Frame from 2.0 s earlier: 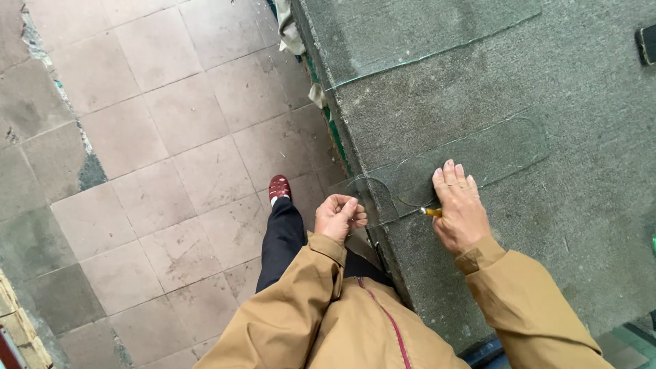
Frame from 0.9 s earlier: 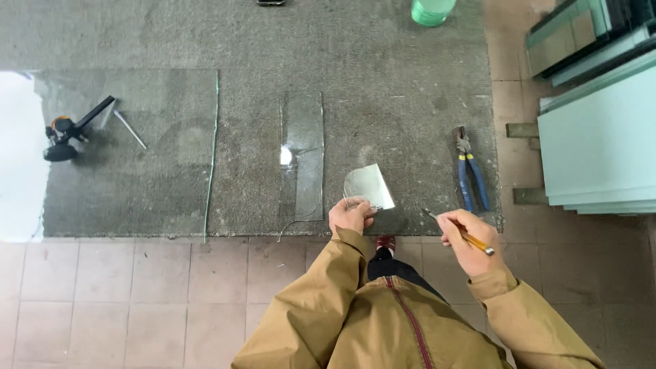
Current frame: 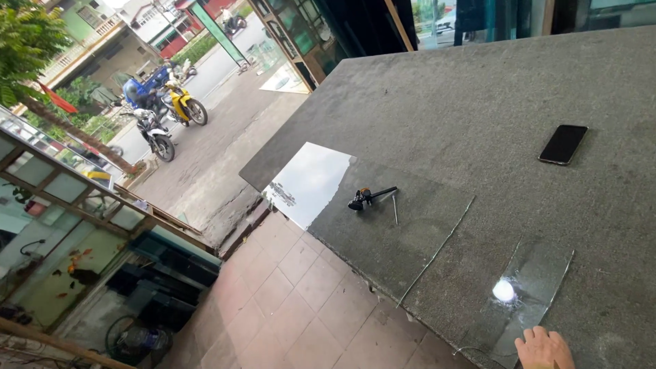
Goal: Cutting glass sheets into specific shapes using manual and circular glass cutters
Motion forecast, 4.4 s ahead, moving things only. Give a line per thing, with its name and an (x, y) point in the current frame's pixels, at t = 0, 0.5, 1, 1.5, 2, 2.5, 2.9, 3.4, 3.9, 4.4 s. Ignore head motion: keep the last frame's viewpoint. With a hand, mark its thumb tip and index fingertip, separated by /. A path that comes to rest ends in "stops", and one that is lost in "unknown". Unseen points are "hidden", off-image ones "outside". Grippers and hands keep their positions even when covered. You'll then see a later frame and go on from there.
right hand: (531, 351)/(532, 351) outside outside outside outside outside outside outside outside outside

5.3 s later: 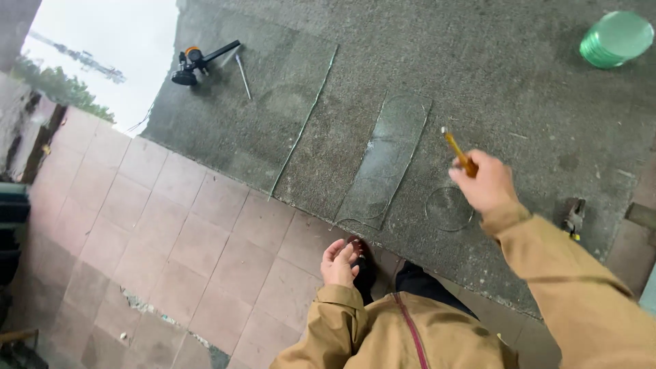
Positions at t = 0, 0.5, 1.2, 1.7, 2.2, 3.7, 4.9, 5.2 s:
yellow-handled glass cutter: (463, 159) (425, 87) (428, 189) (419, 192) (416, 196) (414, 188) (498, 338) outside
clear glass strip: (385, 162) (388, 160) (384, 178) (376, 184) (375, 183) (370, 178) stops
round clear glass piece: hidden hidden hidden hidden hidden (345, 251) (431, 282) (466, 310)
left hand: (353, 245)/(342, 243) (353, 234)/(344, 239) (358, 226)/(354, 231) (358, 224)/(357, 229) (358, 224)/(357, 229) (345, 252)/(344, 257) (434, 282)/(429, 280) (471, 316)/(465, 312)
right hand: (449, 174)/(451, 167) (419, 112)/(427, 100) (399, 198)/(397, 198) (392, 192)/(392, 200) (388, 203)/(389, 200) (408, 192)/(387, 183) (499, 353)/(500, 333) outside

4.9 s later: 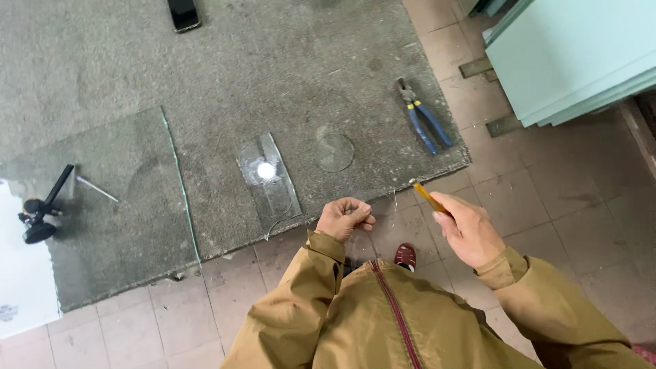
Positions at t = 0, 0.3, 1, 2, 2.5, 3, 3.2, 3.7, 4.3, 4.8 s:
yellow-handled glass cutter: (435, 203) (466, 209) (504, 219) (479, 216) (393, 143) (364, 98) stops
blue-handled pliers: (420, 116) (420, 116) (420, 116) (420, 116) (420, 116) (419, 108) (431, 125) (428, 233) (413, 229) (411, 229)
round clear glass piece: (369, 210) (404, 207) (425, 197) (393, 178) (349, 198) (349, 210) (371, 186) (384, 178) stops
left hand: (370, 208)/(368, 211) (412, 207)/(408, 209) (420, 194)/(415, 195) (390, 184)/(387, 183) (347, 201)/(342, 196) (349, 209)/(342, 204) (372, 193)/(366, 181) (382, 178)/(371, 161) stops
right hand: (439, 210)/(430, 198) (477, 220)/(474, 216) (509, 225)/(507, 217) (487, 226)/(483, 223) (398, 154)/(395, 134) (419, 140)/(436, 123) (437, 153)/(450, 145) (436, 256)/(433, 255) (421, 249)/(417, 247) (419, 244)/(418, 244)

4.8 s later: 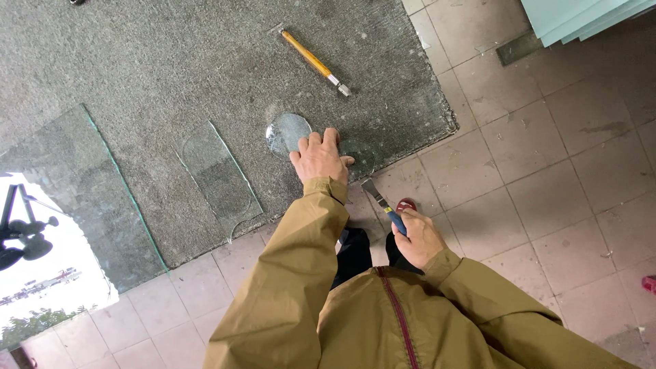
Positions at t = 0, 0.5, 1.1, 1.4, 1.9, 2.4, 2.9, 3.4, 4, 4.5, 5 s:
yellow-handled glass cutter: (314, 62) (314, 62) (314, 62) (314, 62) (314, 62) (317, 63) (269, 113) (240, 178) (233, 211) (247, 210) (270, 197)
blue-handled pliers: (388, 210) (396, 209) (433, 221) (435, 189) (351, 17) (353, 25) stops
clear glass strip: (220, 174) (220, 174) (220, 174) (220, 174) (220, 174) (229, 174) (228, 195) (236, 212) (236, 216) (231, 221) (223, 210)
round clear glass piece: (354, 161) (355, 158) (283, 136) stops
left hand: (353, 160)/(335, 143) (352, 159)/(333, 142) (278, 138)/(266, 139) (271, 153)/(257, 151) (256, 224)/(253, 224) (247, 214)/(263, 230) (246, 222)/(246, 226) (260, 233)/(264, 234) (259, 230)/(263, 232) (257, 231)/(260, 232) (267, 236)/(269, 237)
right hand: (398, 227)/(397, 226) (406, 233)/(404, 220) (434, 247)/(423, 239) (438, 216)/(429, 206) (368, 46)/(368, 31) (320, 74)/(338, 70) (267, 141)/(264, 136) (230, 193)/(237, 189) (228, 220)/(226, 219) (244, 220)/(251, 211) (274, 184)/(239, 192)

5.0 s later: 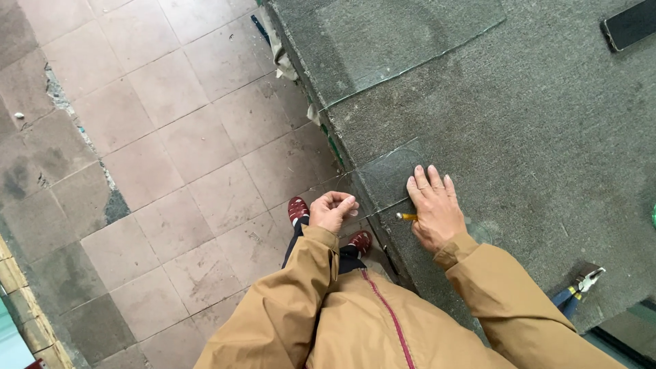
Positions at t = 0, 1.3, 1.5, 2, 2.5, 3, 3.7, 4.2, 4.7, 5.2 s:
yellow-handled glass cutter: (410, 216) outside outside outside outside outside outside outside (470, 335) (468, 252)
round clear glass piece: (343, 197) (384, 282) (386, 280) (402, 327) (418, 337) (423, 333) (434, 311) (476, 235) (471, 237) (471, 237)
left hand: (353, 197)/(349, 196) (394, 271)/(392, 267) (400, 274)/(396, 270) (412, 329)/(409, 326) (432, 340)/(426, 329) (432, 329)/(426, 321) (434, 308)/(429, 300) (466, 228)/(467, 218) (349, 209)/(353, 201) (353, 200)/(350, 189)
right hand: (423, 220)/(410, 181) (415, 323)/(404, 330) (373, 361)/(364, 345) outside outside outside outside outside (440, 314)/(425, 304) (439, 237)/(439, 237)

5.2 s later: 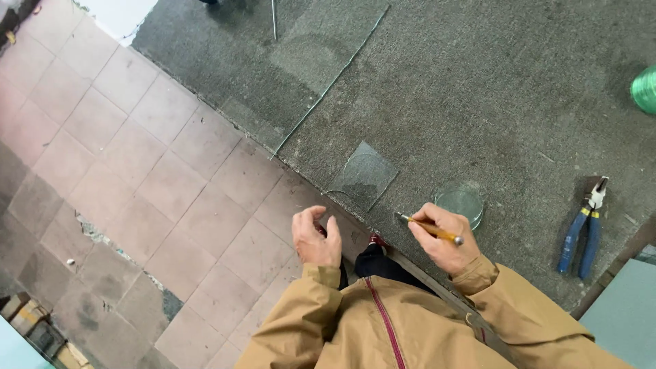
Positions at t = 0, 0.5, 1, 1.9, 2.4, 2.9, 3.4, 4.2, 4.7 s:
yellow-handled glass cutter: (429, 228) (432, 177) (419, 187) (443, 212) (360, 281) (348, 311) (360, 323) (414, 317) (415, 330)
clear glass strip: (364, 177) (362, 176) (362, 176) (365, 169) (320, 229) (322, 251) (341, 254) (373, 297) hidden
left hand: (332, 218)/(324, 211) (353, 210)/(346, 206) (359, 207)/(351, 202) (368, 170)/(362, 168) (312, 229)/(311, 222) (311, 245)/(311, 239) (333, 250)/(332, 241) (362, 275)/(368, 280) unknown
right hand: (414, 220)/(414, 220) (412, 171)/(413, 172) (401, 179)/(412, 182) (452, 218)/(439, 227) (367, 288)/(362, 295) (349, 316)/(344, 326) (366, 330)/(359, 335) (388, 308)/(388, 310) (452, 346)/(442, 364)

